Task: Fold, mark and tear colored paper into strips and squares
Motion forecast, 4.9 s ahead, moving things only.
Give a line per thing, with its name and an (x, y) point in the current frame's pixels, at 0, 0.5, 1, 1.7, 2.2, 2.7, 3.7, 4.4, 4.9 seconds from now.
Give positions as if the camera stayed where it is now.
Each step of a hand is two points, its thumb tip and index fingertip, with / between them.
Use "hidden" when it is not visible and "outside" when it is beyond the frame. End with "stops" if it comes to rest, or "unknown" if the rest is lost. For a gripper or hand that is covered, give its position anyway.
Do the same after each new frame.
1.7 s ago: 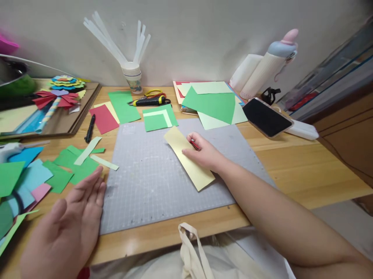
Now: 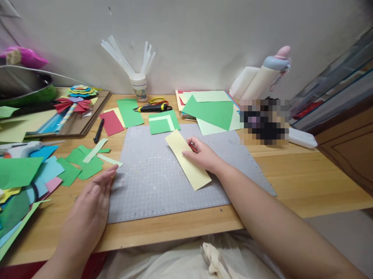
pale yellow paper strip: (188, 159) (172, 174) (145, 202) (140, 203) (139, 203) (139, 202) (139, 203) (141, 201) (147, 200)
red and black pencil: (193, 147) (178, 164) (151, 193) (155, 192) (154, 192) (152, 191) (153, 192) (153, 189) (174, 186)
left hand: (102, 182)/(112, 172) (92, 213)/(93, 194) (115, 237)/(119, 213) (108, 231)/(117, 219) (108, 229)/(118, 219) (107, 231)/(118, 218) (108, 230)/(117, 218) (112, 220)/(120, 218) (105, 218)/(120, 216)
right hand: (182, 153)/(187, 148) (170, 170)/(164, 163) (148, 194)/(141, 192) (155, 195)/(146, 195) (153, 194)/(146, 195) (151, 192)/(145, 193) (152, 193)/(145, 195) (148, 191)/(146, 192) (166, 190)/(167, 188)

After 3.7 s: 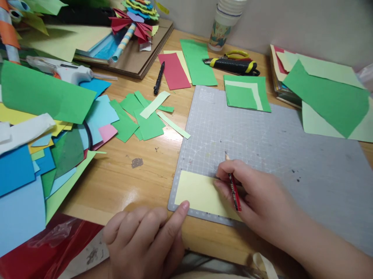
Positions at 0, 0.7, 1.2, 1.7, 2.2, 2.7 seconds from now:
pale yellow paper strip: (217, 197) (223, 197) (234, 200) (234, 197) (334, 215) (278, 159)
red and black pencil: (234, 188) (235, 185) (277, 195) (302, 208) outside (311, 220)
left hand: (174, 217)/(186, 206) (186, 211)/(192, 209) (179, 205)/(194, 207) (168, 212)/(191, 200) (206, 197)/(211, 205) (168, 201)/(172, 189)
right hand: (227, 187)/(222, 187) (223, 182)/(223, 184) (254, 193)/(258, 191) (266, 198)/(273, 195) outside (289, 185)/(279, 182)

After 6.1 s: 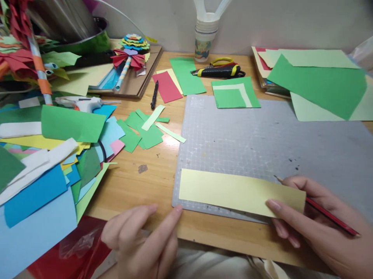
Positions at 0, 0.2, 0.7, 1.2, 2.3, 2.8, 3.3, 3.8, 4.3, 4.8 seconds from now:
pale yellow paper strip: (240, 193) (240, 193) (240, 193) (240, 194) (241, 194) (239, 193) (240, 194) (237, 193) (228, 191) (228, 191)
red and black pencil: (319, 208) (318, 209) (315, 210) (315, 210) (317, 210) (315, 209) (314, 208) (310, 202) (311, 208) (306, 208)
left hand: (169, 220)/(176, 210) (172, 215)/(181, 203) (173, 218)/(180, 203) (171, 219)/(181, 204) (171, 220)/(179, 202) (172, 217)/(181, 203) (170, 218)/(179, 203) (177, 218)/(182, 204) (185, 208)/(189, 205) (184, 203)/(188, 207)
right hand: (265, 214)/(275, 200) (268, 215)/(279, 204) (260, 203)/(279, 204) (263, 202)/(280, 203) (262, 208)/(279, 200) unknown

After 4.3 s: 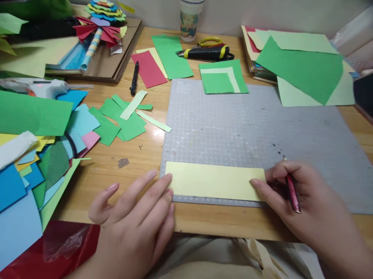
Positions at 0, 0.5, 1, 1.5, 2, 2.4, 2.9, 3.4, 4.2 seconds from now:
red and black pencil: (292, 191) (287, 191) (286, 191) (286, 192) (286, 192) (285, 192) (285, 192) (285, 191) (282, 192)
left hand: (171, 203)/(175, 199) (170, 198)/(173, 202) (169, 198)/(174, 202) (172, 202)/(176, 198) (170, 201)/(174, 198) (170, 201)/(174, 198) (170, 201)/(174, 199) (162, 205)/(174, 199) (168, 204)/(176, 201)
right hand: (254, 183)/(273, 184) (255, 182)/(268, 184) (255, 183)/(268, 186) (253, 182)/(268, 186) (253, 183)/(267, 187) (253, 182)/(267, 187) (256, 180)/(267, 187) stops

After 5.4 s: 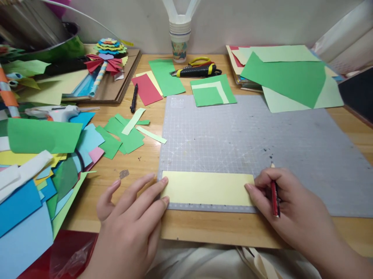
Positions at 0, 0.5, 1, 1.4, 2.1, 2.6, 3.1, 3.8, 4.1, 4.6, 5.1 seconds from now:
red and black pencil: (274, 195) (274, 194) (274, 195) (273, 194) (273, 193) (273, 194) (273, 194) (271, 194) (277, 194) (328, 195) outside
left hand: (161, 207)/(171, 208) (174, 195)/(170, 211) (174, 194)/(168, 211) (174, 194)/(168, 211) (172, 198)/(166, 209) (174, 196)/(168, 209) (171, 197)/(168, 209) (164, 194)/(176, 181) (164, 193)/(177, 182) (163, 192)/(177, 182) (159, 193)/(177, 183)
right hand: (249, 186)/(260, 191) (250, 186)/(259, 190) (251, 186)/(260, 190) (250, 185)/(260, 190) (249, 186)/(261, 189) (249, 186)/(260, 190) (249, 187)/(259, 190) (250, 187)/(260, 190) (254, 186)/(266, 190) (297, 182)/(287, 177) (357, 188)/outside

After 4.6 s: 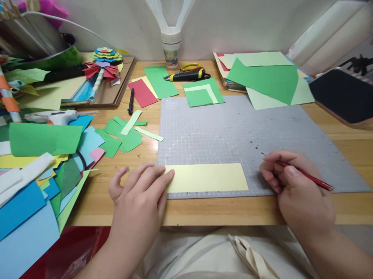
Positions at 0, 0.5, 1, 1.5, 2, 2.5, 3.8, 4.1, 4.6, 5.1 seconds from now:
pale yellow paper strip: (202, 177) (201, 178) (200, 177) (198, 178) (200, 176) (195, 174) stops
red and black pencil: (299, 172) (333, 169) (247, 173) (247, 173) (254, 174) (205, 170) (206, 200) stops
left hand: (162, 184)/(174, 174) (159, 185)/(174, 175) (154, 187)/(174, 175) (149, 189)/(173, 175) (168, 195)/(172, 178) (165, 190)/(174, 177) stops
right hand: (276, 165)/(268, 162) (318, 163)/(331, 166) (243, 164)/(244, 173) (242, 166)/(243, 174) (249, 170)/(248, 177) (199, 173)/(197, 176) (195, 199)/(194, 203) stops

